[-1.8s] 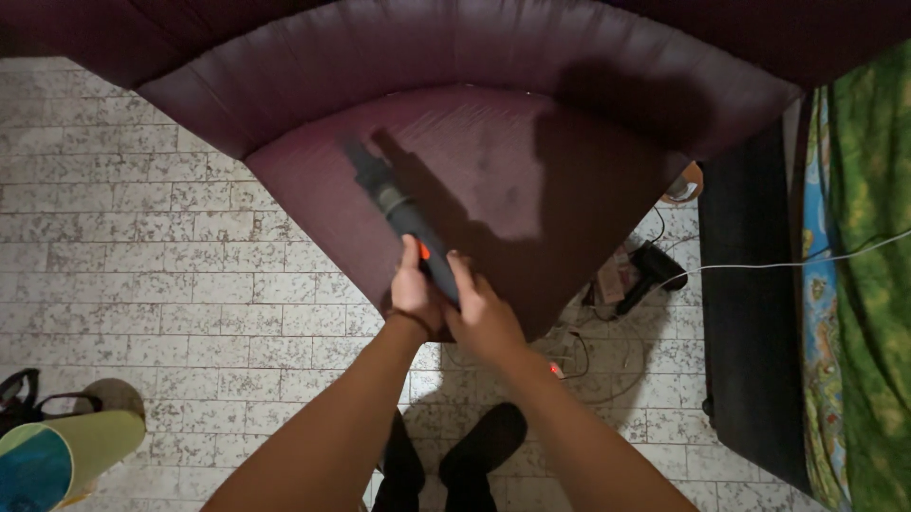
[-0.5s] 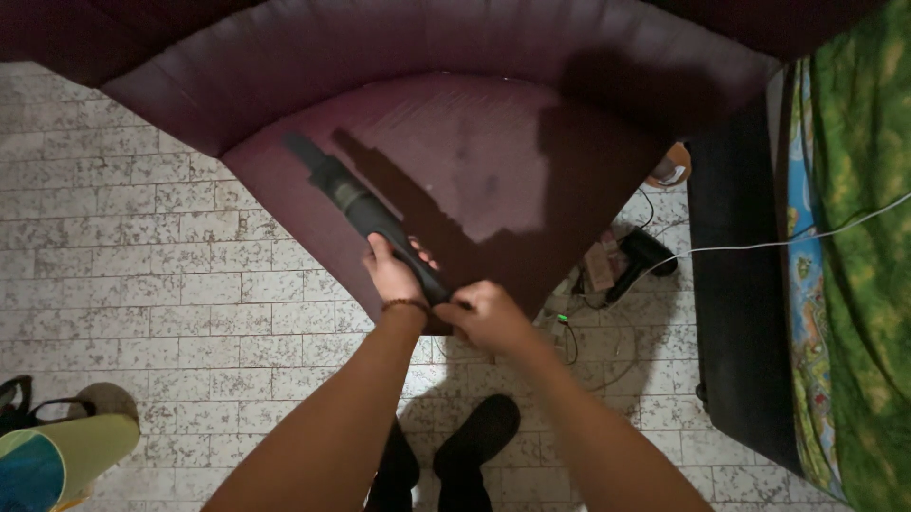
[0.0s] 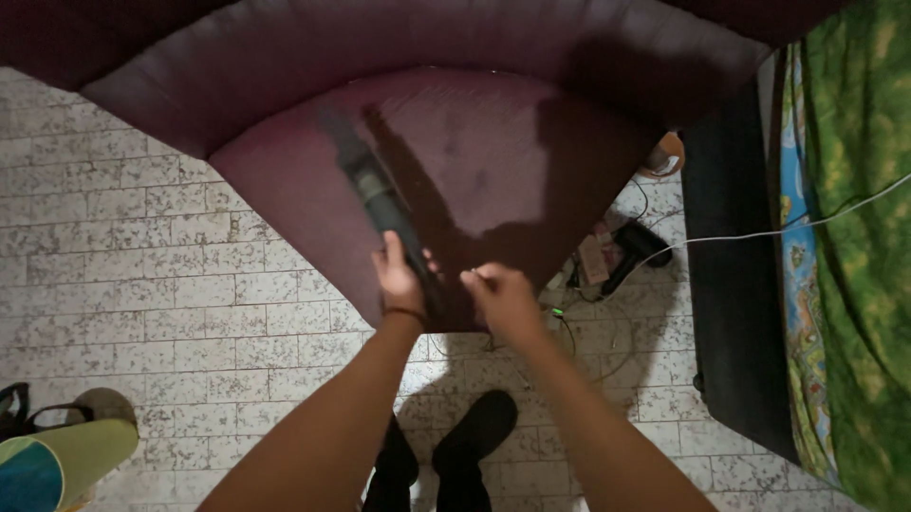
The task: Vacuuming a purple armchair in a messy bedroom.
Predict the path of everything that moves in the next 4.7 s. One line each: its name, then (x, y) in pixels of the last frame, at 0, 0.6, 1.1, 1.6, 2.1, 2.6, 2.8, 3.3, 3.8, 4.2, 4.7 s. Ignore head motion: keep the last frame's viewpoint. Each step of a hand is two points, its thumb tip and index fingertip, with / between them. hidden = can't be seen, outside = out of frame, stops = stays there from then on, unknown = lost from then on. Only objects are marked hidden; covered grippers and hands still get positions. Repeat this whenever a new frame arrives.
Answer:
dark handheld vacuum cleaner: (380, 206) (513, 224) (578, 239) (562, 197) (433, 64) outside outside outside outside outside outside
left hand: (385, 229)/(398, 241) (531, 261)/(505, 253) (584, 279)/(561, 265) (544, 253)/(540, 235) (380, 206)/(391, 175) outside outside outside outside outside outside
right hand: (465, 277)/(469, 292) (619, 291)/(622, 293) (629, 316)/(633, 295) (557, 262)/(545, 263) (413, 161)/(441, 193) (86, 41)/(202, 188) (46, 115)/(189, 105) outside outside outside outside

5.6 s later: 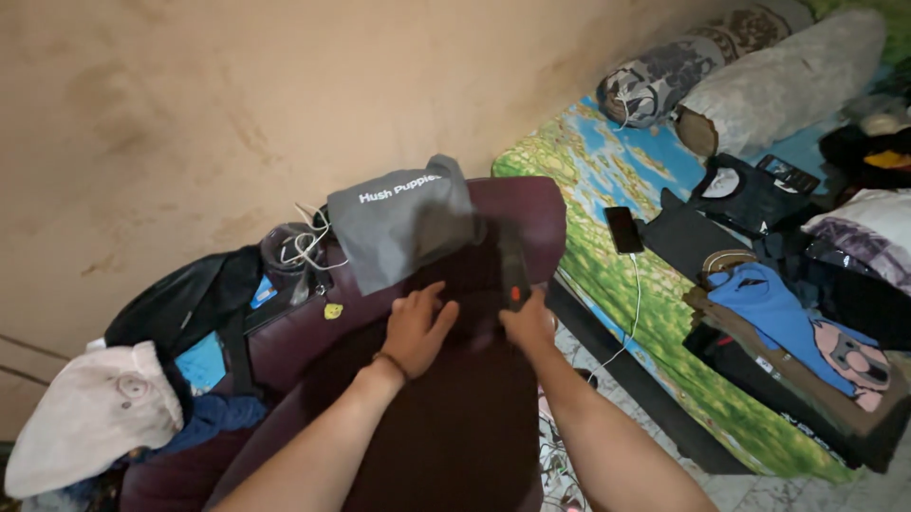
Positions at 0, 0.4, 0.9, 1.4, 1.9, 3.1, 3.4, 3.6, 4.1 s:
dark handheld vacuum cleaner: (514, 273) (513, 261) (505, 243) (491, 254) (486, 263) (500, 242) (512, 236) (515, 240) (537, 245)
left hand: (453, 308)/(440, 283) (451, 296)/(439, 271) (426, 296)/(413, 272) (390, 273)/(382, 242) (361, 264)/(361, 235) (412, 281)/(405, 252) (422, 282)/(413, 253) stops
right hand: (504, 314)/(537, 287) (508, 300)/(523, 271) (503, 278)/(511, 258) (486, 285)/(504, 264) (476, 293)/(500, 274) (493, 269)/(510, 250) (509, 262)/(522, 245) (507, 272)/(521, 252) (521, 274)/(545, 266)

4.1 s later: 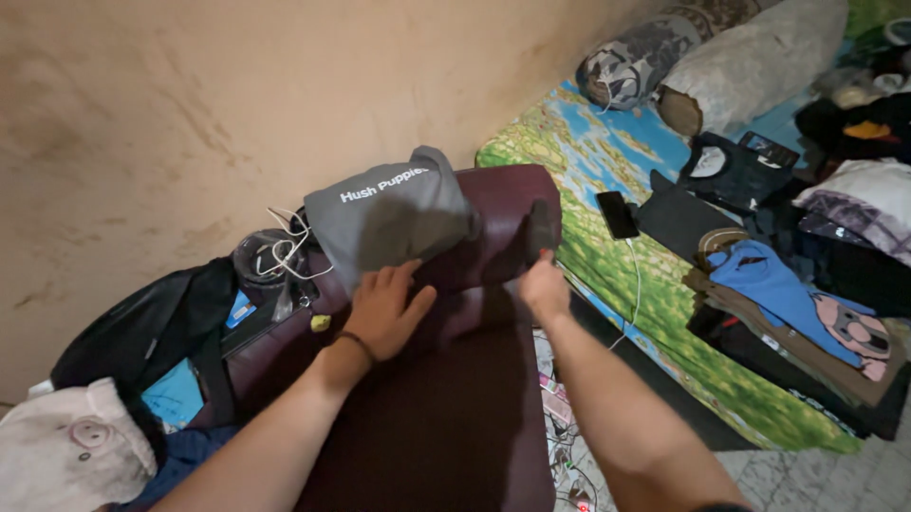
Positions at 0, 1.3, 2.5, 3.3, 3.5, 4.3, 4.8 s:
dark handheld vacuum cleaner: (542, 235) (547, 269) (566, 251) (538, 224) (515, 260) (498, 253) (494, 260)
left hand: (430, 295)/(416, 262) (398, 304)/(381, 272) (441, 300)/(427, 268) (409, 320)/(394, 285) (390, 334)/(375, 300) (345, 365)/(329, 329) (350, 375)/(339, 335)
right hand: (527, 267)/(551, 256) (533, 313)/(561, 283) (576, 295)/(583, 261) (535, 258)/(555, 239) (511, 306)/(533, 277) (497, 293)/(513, 263) (493, 300)/(510, 269)

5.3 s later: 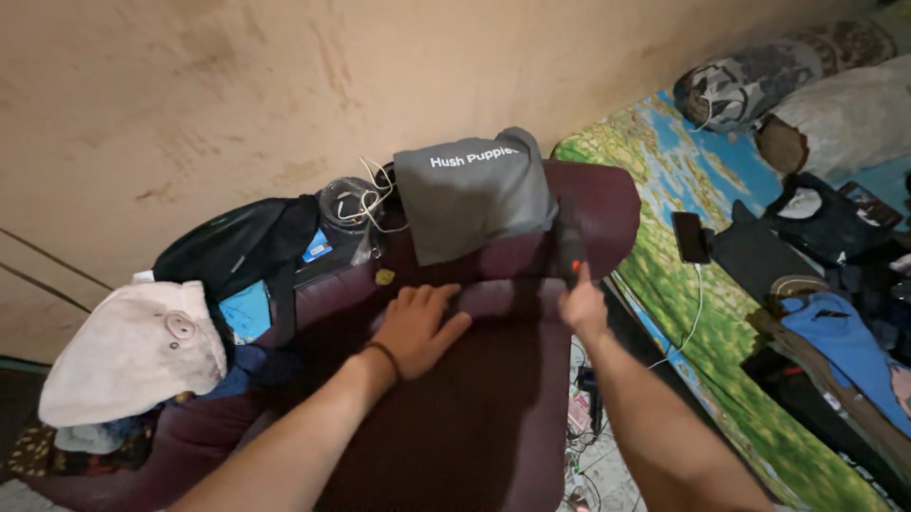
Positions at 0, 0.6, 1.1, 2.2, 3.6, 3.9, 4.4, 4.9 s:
dark handheld vacuum cleaner: (572, 250) (592, 256) (610, 260) (624, 257) (572, 282) (546, 274) (564, 281) (553, 279)
left hand: (465, 321)/(454, 286) (478, 318)/(465, 282) (513, 307)/(502, 272) (531, 316)/(527, 284) (372, 309)/(379, 277) (418, 313)/(422, 281) (467, 320)/(459, 292) (478, 321)/(479, 285)
right hand: (566, 291)/(588, 263) (581, 293)/(607, 264) (598, 301)/(623, 276) (605, 289)/(624, 274) (567, 288)/(569, 289) (540, 283)/(553, 283) (556, 290)/(572, 289) (548, 291)/(556, 287)

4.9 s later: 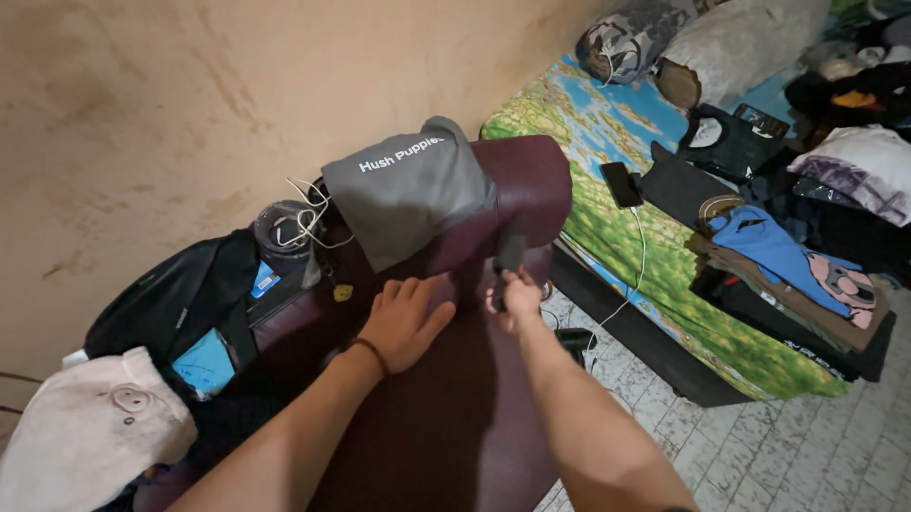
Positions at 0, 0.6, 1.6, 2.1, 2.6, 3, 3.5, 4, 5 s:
dark handheld vacuum cleaner: (510, 259) (458, 268) (478, 289) (529, 260) (504, 267) (485, 274) (468, 278) (506, 271) (511, 263)
left hand: (449, 312)/(442, 278) (370, 317)/(373, 280) (316, 334)/(320, 296) (375, 340)/(374, 304) (378, 345)/(376, 309) (371, 351)/(368, 317) (376, 358)/(376, 319) (381, 352)/(377, 316) (392, 334)/(391, 304)
right hand: (508, 271)/(514, 265) (460, 284)/(470, 275) (472, 298)/(469, 306) (523, 267)/(526, 273) (493, 276)/(498, 279) (474, 289)/(477, 293) (463, 293)/(465, 295) (497, 283)/(499, 287) (499, 270)/(502, 273)

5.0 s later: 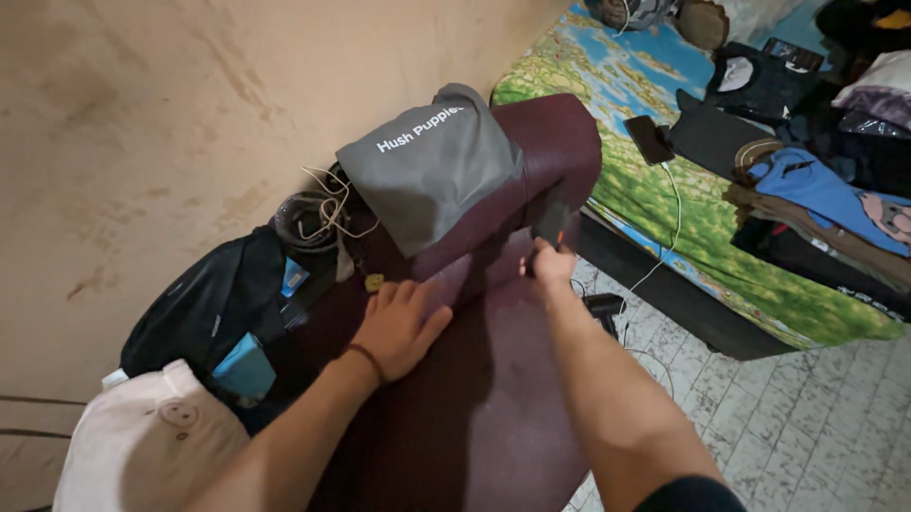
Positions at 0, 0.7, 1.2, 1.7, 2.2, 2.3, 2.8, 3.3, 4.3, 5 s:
dark handheld vacuum cleaner: (549, 229) (563, 227) (561, 231) (561, 236) (563, 236) (558, 236) (542, 239) (523, 230) (511, 225) (445, 260)
left hand: (445, 316)/(437, 283) (445, 307)/(439, 275) (445, 301)/(438, 271) (445, 303)/(438, 276) (445, 306)/(436, 279) (448, 307)/(441, 281) (450, 305)/(443, 279) (444, 307)/(437, 281) (419, 320)/(412, 290) (354, 348)/(355, 311)
right hand: (536, 237)/(540, 240) (551, 234)/(552, 240) (548, 238)/(548, 243) (552, 247)/(554, 249) (557, 243)/(559, 245) (550, 245)/(546, 249) (530, 245)/(532, 249) (505, 238)/(514, 237) (491, 230)/(506, 226) (432, 278)/(443, 269)

